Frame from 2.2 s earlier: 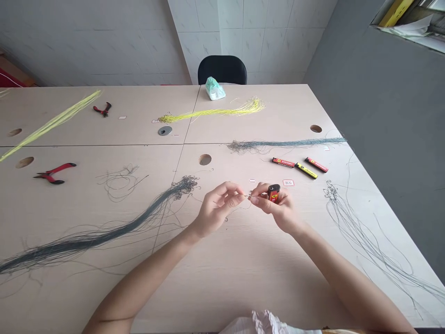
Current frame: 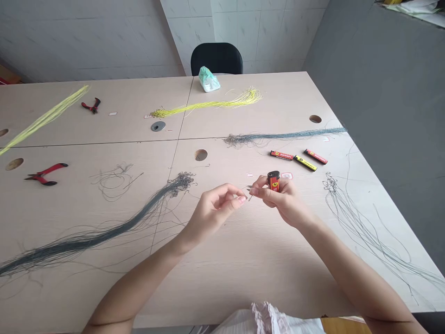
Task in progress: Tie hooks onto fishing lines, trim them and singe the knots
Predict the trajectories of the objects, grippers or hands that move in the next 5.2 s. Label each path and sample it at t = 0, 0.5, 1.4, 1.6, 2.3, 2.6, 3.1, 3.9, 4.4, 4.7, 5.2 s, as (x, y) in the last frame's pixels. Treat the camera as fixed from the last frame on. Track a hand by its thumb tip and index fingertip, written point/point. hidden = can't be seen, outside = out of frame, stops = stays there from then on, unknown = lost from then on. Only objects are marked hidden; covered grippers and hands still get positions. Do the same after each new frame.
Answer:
red lighter: (274, 183) (273, 185) (271, 196) (269, 197) (271, 190) (271, 188) (267, 185) (252, 194) stops
fishing hook with line: (249, 198) (252, 199) (252, 211) (251, 211) (249, 203) (249, 203) (246, 197) (240, 188) stops
left hand: (244, 197)/(246, 202) (250, 203)/(252, 205) (246, 202)/(249, 201) (248, 209)/(246, 213) (245, 207)/(247, 212) (248, 209)/(247, 212) (243, 203)/(241, 212) (236, 190)/(239, 196) (240, 191)/(242, 194) stops
right hand: (251, 190)/(253, 195) (250, 193)/(254, 200) (252, 210)/(256, 214) (250, 212)/(255, 215) (249, 196)/(253, 202) (249, 195)/(251, 200) (246, 191)/(250, 199) (246, 182)/(255, 200) stops

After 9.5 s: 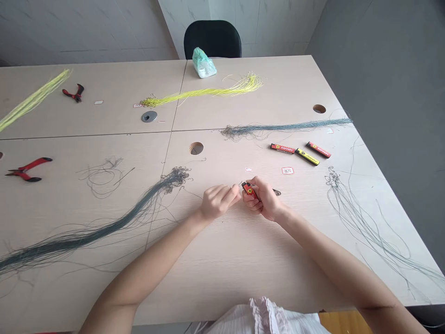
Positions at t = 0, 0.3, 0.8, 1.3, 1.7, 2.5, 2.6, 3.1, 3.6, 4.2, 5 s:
red lighter: (250, 191) (250, 191) (250, 191) (250, 191) (250, 191) (276, 172) stops
black thread snips: (276, 192) (276, 192) (276, 192) (276, 192) (276, 192) (276, 192) (276, 192) (276, 192) (255, 192) (325, 154) hidden
fishing hook with line: (240, 185) (240, 186) (240, 185) (240, 185) (240, 185) (235, 180) (237, 182) (235, 190) (225, 184) (239, 170) (245, 193)
left hand: (237, 189)/(242, 189) (239, 189)/(241, 192) (240, 189)/(241, 191) (237, 188)/(240, 191) (239, 189)/(241, 192) (233, 181)/(232, 190) (235, 182)/(233, 192) (231, 193)/(223, 201) (222, 184)/(209, 197) (222, 176)/(223, 197) (237, 195)/(246, 213)
right hand: (245, 183)/(254, 194) (245, 183)/(254, 195) (245, 183)/(255, 195) (246, 183)/(255, 194) (246, 182)/(255, 194) (273, 173)/(267, 173) (277, 179)/(271, 167) (274, 175)/(267, 163) (258, 194)/(254, 185) (274, 161)/(278, 174) (252, 190)/(257, 200)

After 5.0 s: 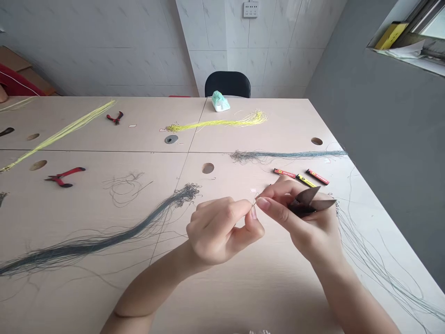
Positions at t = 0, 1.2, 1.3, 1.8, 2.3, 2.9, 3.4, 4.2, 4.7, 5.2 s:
black thread snips: (308, 204) (280, 176) (279, 176) (277, 174) (261, 166) (262, 172) (259, 175) (260, 177) (260, 177) (264, 176)
fishing hook with line: (254, 203) (250, 176) (249, 176) (250, 177) (242, 164) (248, 171) (249, 176) stops
left hand: (248, 205)/(254, 218) (247, 178)/(247, 189) (248, 178)/(247, 188) (248, 179)/(247, 190) (244, 163)/(240, 174) (242, 172)/(241, 182) (245, 178)/(244, 187) stops
right hand: (259, 201)/(263, 209) (253, 175)/(255, 181) (251, 176)/(253, 181) (252, 175)/(256, 182) (258, 168)/(252, 170) (262, 178)/(255, 161) (260, 183)/(253, 163) (262, 181)/(259, 170) (263, 181)/(258, 170) (265, 179)/(263, 173)

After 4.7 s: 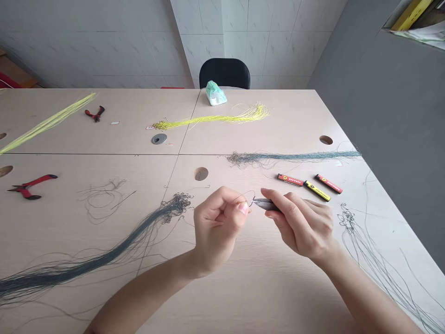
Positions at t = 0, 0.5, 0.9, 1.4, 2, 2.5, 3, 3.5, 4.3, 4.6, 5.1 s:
black thread snips: (267, 204) (273, 204) (271, 205) (271, 206) (269, 207) (270, 206) (274, 208) (271, 209) (273, 210) (272, 210) (274, 213)
fishing hook with line: (252, 202) (252, 202) (253, 202) (254, 205) (256, 212) (255, 211) (256, 204) stops
left hand: (242, 202)/(240, 220) (242, 204)/(240, 222) (244, 202)/(241, 222) (247, 203)/(244, 223) (248, 204)/(247, 223) (247, 205)/(248, 222) (245, 205)/(244, 224) (247, 206)/(244, 228) stops
right hand: (271, 210)/(264, 192) (275, 208)/(271, 198) (272, 212)/(269, 198) (273, 212)/(269, 200) (273, 214)/(268, 198) (273, 212)/(269, 200) (276, 213)/(273, 202) (276, 214)/(271, 206) (277, 216)/(273, 205) (277, 215)/(273, 204) (279, 217)/(274, 208)

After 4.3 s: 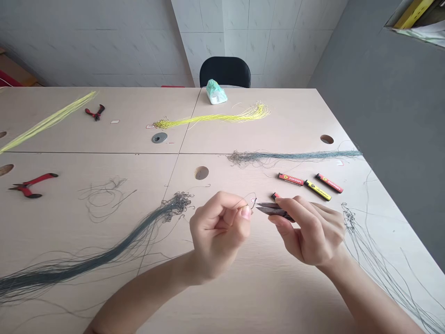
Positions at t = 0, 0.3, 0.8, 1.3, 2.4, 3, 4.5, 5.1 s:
black thread snips: (273, 210) (273, 209) (275, 213) (272, 210) (275, 212) (293, 193) (256, 190) (252, 196)
fishing hook with line: (254, 204) (255, 205) (254, 205) (256, 207) (257, 209) (256, 207) (248, 192) (245, 193)
left hand: (244, 207)/(244, 227) (245, 208)/(245, 227) (244, 208)/(245, 228) (246, 211)/(246, 230) (247, 212)/(248, 232) (243, 214)/(253, 220) (240, 200)/(249, 209) (235, 200)/(243, 212)
right hand: (278, 215)/(274, 205) (277, 214)/(273, 204) (280, 217)/(275, 208) (275, 216)/(274, 204) (279, 219)/(275, 210) (278, 203)/(270, 203) (255, 192)/(255, 200) (245, 203)/(241, 203)

